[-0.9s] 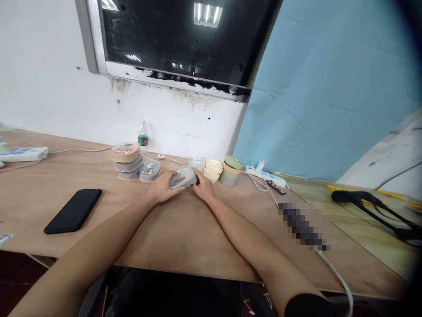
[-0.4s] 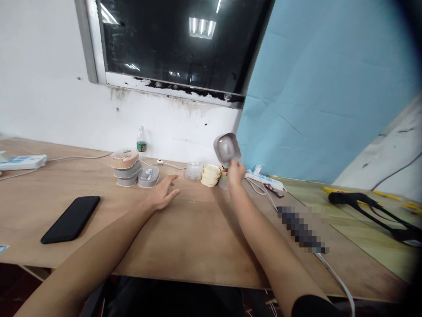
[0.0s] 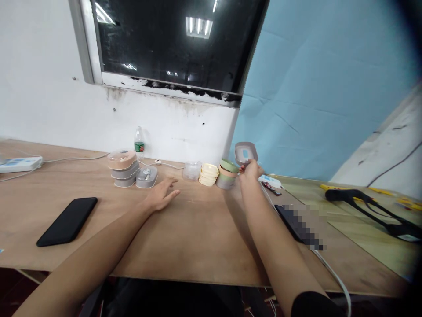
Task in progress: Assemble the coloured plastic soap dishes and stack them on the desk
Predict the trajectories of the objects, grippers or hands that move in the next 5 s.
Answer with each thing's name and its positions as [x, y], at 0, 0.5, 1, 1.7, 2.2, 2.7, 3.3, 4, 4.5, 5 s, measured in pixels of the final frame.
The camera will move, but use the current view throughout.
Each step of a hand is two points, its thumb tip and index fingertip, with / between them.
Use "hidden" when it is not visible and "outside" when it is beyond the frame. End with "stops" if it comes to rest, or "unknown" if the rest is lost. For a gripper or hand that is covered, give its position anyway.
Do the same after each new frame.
grey soap dish base: [246, 154] [231, 162] stops
peach soap dish: [122, 161] [122, 161] [122, 161] [122, 161] [122, 161] [122, 161] [124, 162] [181, 191] stops
clear soap dish lid: [122, 155] [122, 155] [122, 155] [122, 155] [122, 155] [122, 155] [124, 156] [182, 185] [193, 180] [197, 171]
left hand: [178, 191]/[179, 181] [179, 192]/[179, 183] [179, 192]/[180, 183] [179, 193]/[180, 185] [179, 193]/[180, 185] [171, 182]/[170, 175] [131, 164]/[111, 153] [177, 198]/[175, 179] [173, 197]/[172, 174] [175, 197]/[174, 179]
right hand: [248, 160]/[253, 163] [240, 156]/[243, 161] [241, 160]/[242, 164] [227, 166]/[243, 158] [226, 170]/[242, 160] [218, 175]/[229, 165] [187, 191]/[184, 187] [188, 193]/[188, 177] [197, 179]/[194, 177] unknown

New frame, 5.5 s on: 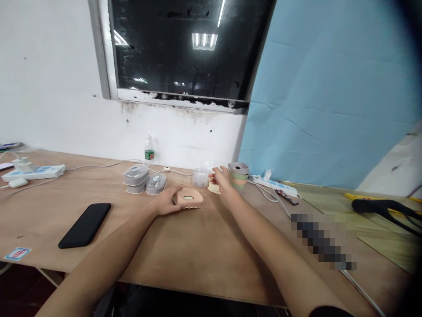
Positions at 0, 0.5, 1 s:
clear soap dish lid: [208, 169] [200, 172] [199, 171]
right hand: [213, 169]/[217, 166] [205, 163]/[205, 166] [206, 194]/[204, 189]

